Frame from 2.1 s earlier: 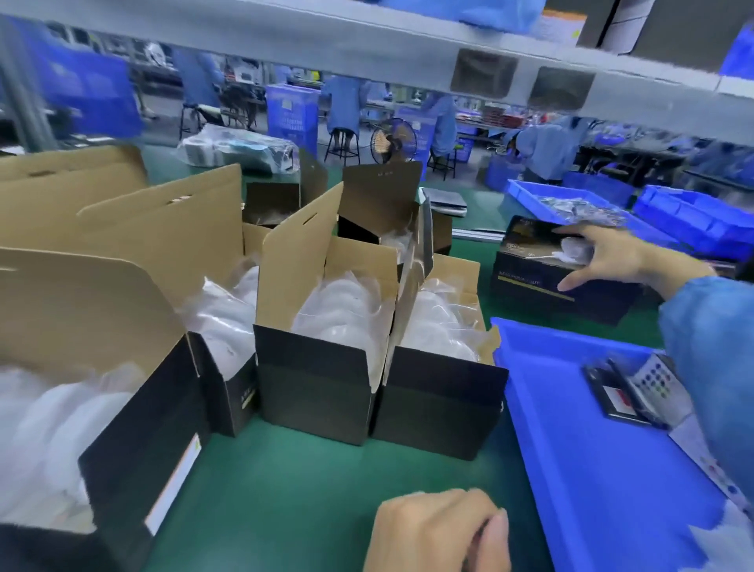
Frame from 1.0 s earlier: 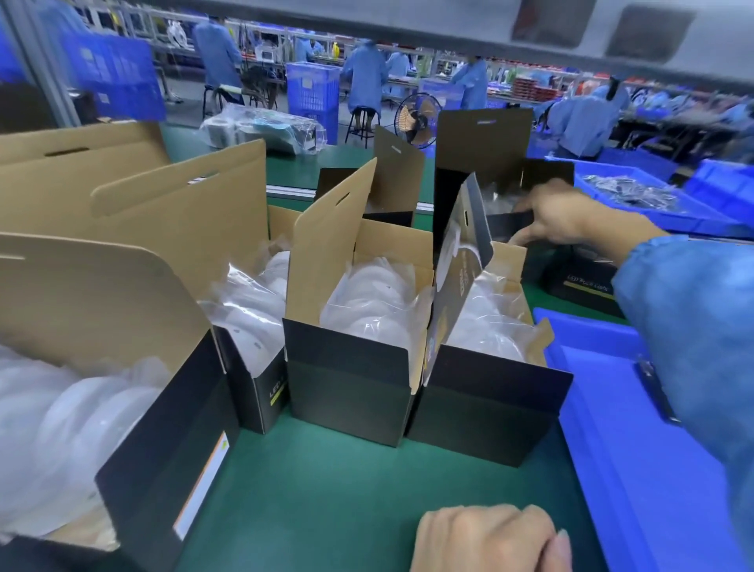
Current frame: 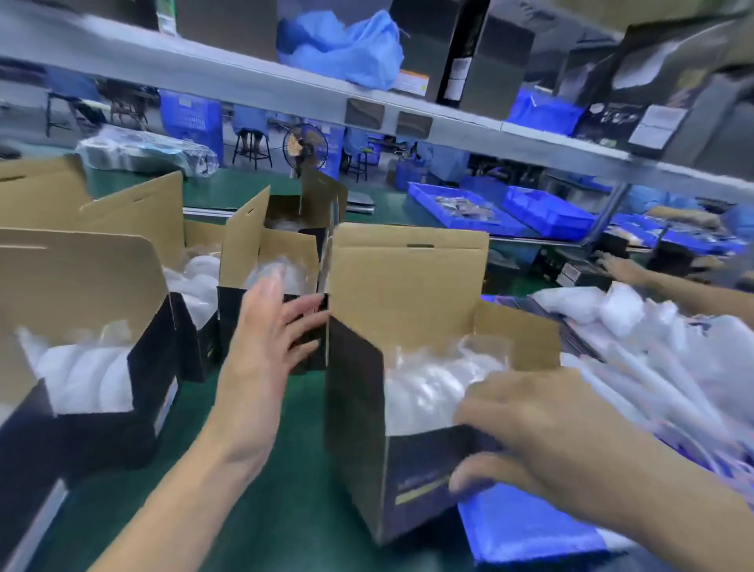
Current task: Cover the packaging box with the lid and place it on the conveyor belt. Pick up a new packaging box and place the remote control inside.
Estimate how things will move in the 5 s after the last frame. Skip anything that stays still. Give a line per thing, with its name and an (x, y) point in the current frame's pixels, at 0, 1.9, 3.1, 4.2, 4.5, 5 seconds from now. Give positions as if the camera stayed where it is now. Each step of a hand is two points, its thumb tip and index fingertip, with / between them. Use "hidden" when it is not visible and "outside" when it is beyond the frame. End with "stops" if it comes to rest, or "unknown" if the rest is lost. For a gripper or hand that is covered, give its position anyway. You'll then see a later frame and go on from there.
black LED puck light box: (424, 401) (356, 398) (344, 394) (344, 390) stops
small remote with colored buttons: hidden (488, 298) (313, 377) stops
small remote with colored buttons: hidden (498, 294) (339, 329) (370, 361) stops
power cord in white foam sleeve: (535, 417) (535, 417) (535, 417) (556, 434) (553, 422) (556, 416)
left hand: (281, 280)/(305, 265) (262, 332)/(278, 319) (256, 341)/(277, 319) (259, 340)/(276, 316) stops
right hand: (449, 507)/(483, 464) (507, 290)/(506, 269) (360, 320)/(352, 315) (521, 419)/(526, 377) (526, 426)/(514, 371) (536, 414)/(507, 366)

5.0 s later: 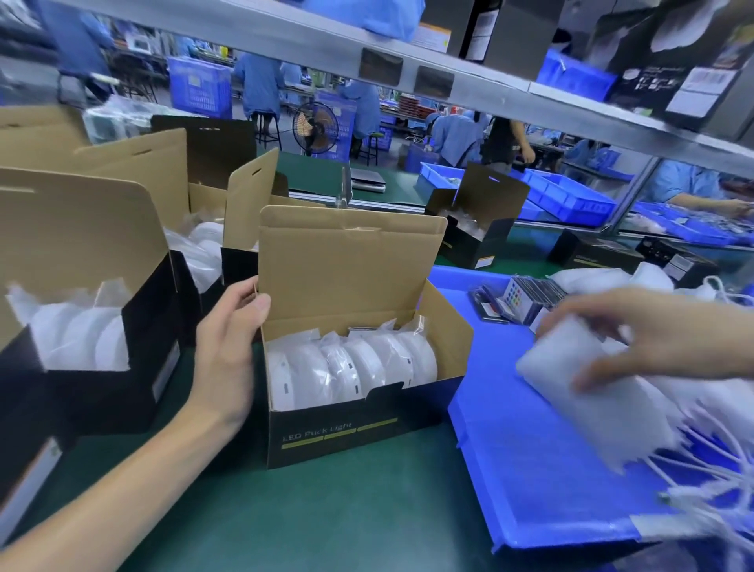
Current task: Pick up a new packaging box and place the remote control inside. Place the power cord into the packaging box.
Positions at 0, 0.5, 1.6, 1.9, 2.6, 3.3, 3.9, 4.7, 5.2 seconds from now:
black LED puck light box: (356, 354) (374, 355) (374, 355) (374, 355) (374, 355) (374, 355) (374, 355) (368, 340) (362, 336)
power cord in white foam sleeve: (595, 389) (480, 128) (406, 298) (399, 317) (390, 360) (381, 367) (380, 386) (372, 374) (372, 374)
left hand: (264, 297)/(283, 277) (445, 293)/(423, 222) (378, 357)/(365, 341) (352, 349)/(362, 277) (311, 430)/(326, 399) (261, 441)/(305, 449) (344, 401)/(331, 407) (327, 382)/(312, 353) (286, 374)/(306, 328)
right hand: (565, 390)/(533, 339) (531, 92)/(544, 59) (448, 328)/(410, 290) (436, 330)/(391, 294) (441, 349)/(390, 333) (426, 363)/(391, 347) (410, 423)/(408, 390) (413, 395)/(409, 323) (418, 378)/(409, 321)

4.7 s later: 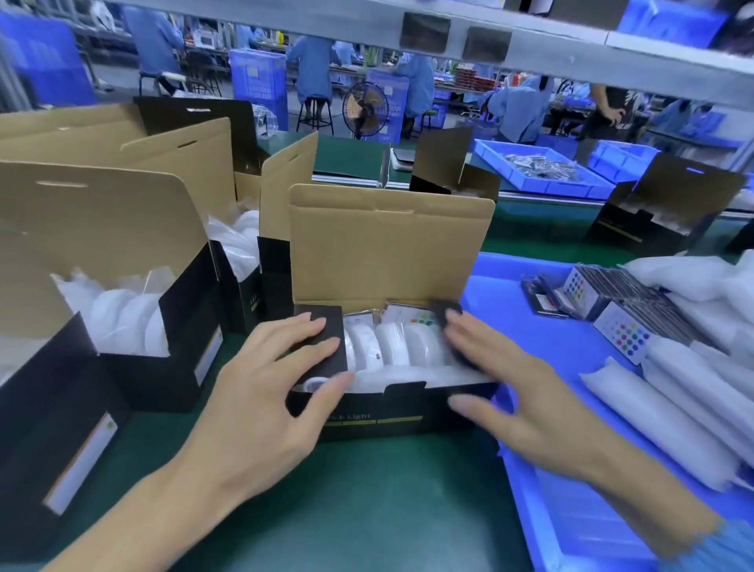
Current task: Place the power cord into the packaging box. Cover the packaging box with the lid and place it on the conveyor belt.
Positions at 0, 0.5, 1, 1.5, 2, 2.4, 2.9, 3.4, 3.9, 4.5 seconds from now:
black LED puck light box: (391, 342) (386, 340) (390, 338) (388, 340) (384, 361) (385, 361) (389, 354) (392, 354) (386, 355) (385, 356)
left hand: (353, 379)/(342, 347) (313, 368)/(334, 321) (299, 379)/(352, 359) (330, 348)/(297, 237) (323, 348)/(309, 303) (331, 358)/(331, 313) (337, 359)/(339, 312) (338, 346)/(336, 304) (339, 361)/(351, 323) (338, 359)/(355, 333)
right hand: (448, 396)/(447, 318) (454, 380)/(447, 316) (449, 378)/(435, 321) (456, 343)/(467, 295) (488, 276)/(443, 292) (482, 346)/(455, 320) (467, 356)/(450, 304) (466, 341)/(452, 306) (460, 356)/(438, 322) (452, 369)/(436, 323)

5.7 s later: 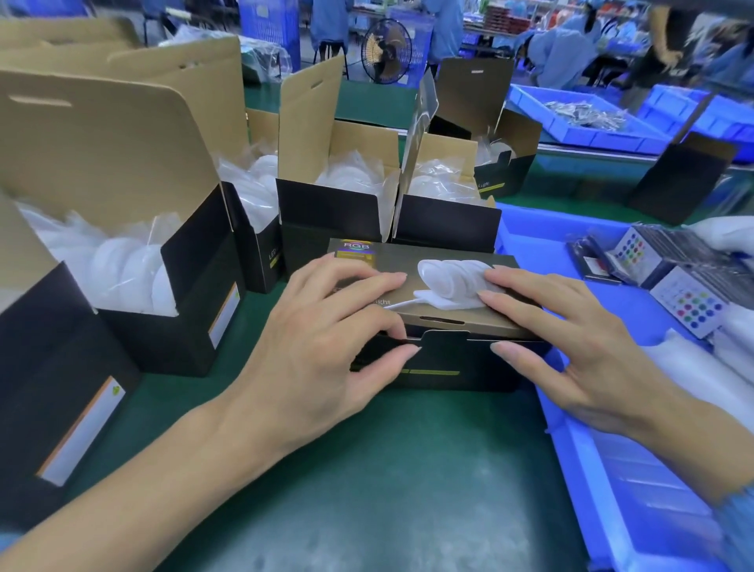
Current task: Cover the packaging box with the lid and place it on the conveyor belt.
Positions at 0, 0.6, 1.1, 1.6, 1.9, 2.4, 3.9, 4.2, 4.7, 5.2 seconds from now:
black LED puck light box: (430, 318) (433, 316) (427, 315) (424, 315) (426, 312) (421, 306) (438, 307) (437, 306) (438, 307) (430, 307)
left hand: (410, 335)/(387, 328) (408, 335)/(388, 329) (387, 315)/(376, 292) (358, 305)/(355, 279) (357, 308)/(361, 295) (359, 301)/(334, 300) (374, 316)/(367, 322) (374, 315)/(366, 331) (379, 320)/(362, 320) (359, 281)/(360, 264)
right hand: (499, 338)/(482, 289) (495, 338)/(479, 292) (490, 337)/(475, 300) (494, 331)/(475, 301) (494, 333)/(475, 301) (437, 331)/(426, 276) (501, 269)/(478, 260) (500, 268)/(479, 261) (487, 297)/(481, 261) (489, 308)/(468, 267)

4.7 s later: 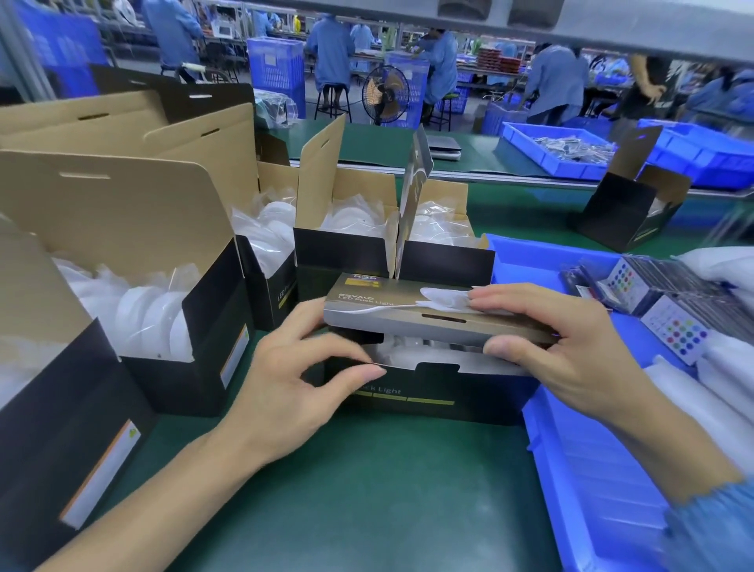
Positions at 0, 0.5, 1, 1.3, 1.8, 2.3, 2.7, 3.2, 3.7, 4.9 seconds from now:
black LED puck light box: (434, 348) (425, 348) (421, 347) (425, 345) (426, 344) (416, 343) (418, 346) (483, 301) (545, 138) (646, 237)
black LED puck light box: (214, 100) (214, 100) (214, 100) (214, 100) (214, 100) (214, 100) (214, 100) (214, 100) (214, 100) (417, 94)
left hand: (379, 361)/(364, 361) (360, 326)/(361, 309) (369, 362)/(361, 333) (367, 353)/(360, 344) (387, 356)/(382, 336) (389, 357)/(383, 340) (376, 351)/(379, 350) (270, 313)/(299, 308) (354, 342)/(366, 348) (367, 372)/(360, 377)
right hand: (478, 340)/(473, 304) (481, 348)/(461, 309) (479, 388)/(458, 328) (448, 368)/(441, 352) (449, 360)/(451, 369) (426, 362)/(442, 324) (427, 412)/(402, 291) (516, 377)/(473, 231) (534, 178)/(569, 153) (457, 193)/(449, 185)

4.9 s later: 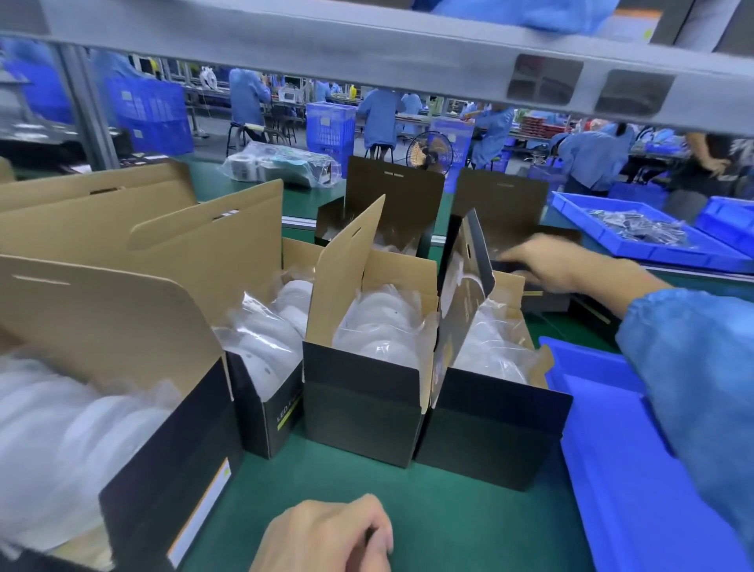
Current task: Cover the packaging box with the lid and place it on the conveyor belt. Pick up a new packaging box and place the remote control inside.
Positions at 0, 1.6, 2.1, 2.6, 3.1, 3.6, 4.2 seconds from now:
black LED puck light box: (504, 242) outside outside outside outside outside outside
small remote with colored buttons: hidden hidden (670, 413) (738, 343) (436, 492) (351, 477) (361, 532)
small remote with colored buttons: hidden hidden hidden (743, 349) (463, 475) (460, 457) (458, 440)
left hand: (380, 560)/(370, 563) (280, 422)/(292, 517) unknown
right hand: (507, 280)/(498, 269) outside (653, 425)/(664, 407) (750, 358)/(753, 331) (473, 474)/(435, 412) (371, 450)/(360, 438) (487, 442)/(482, 436)

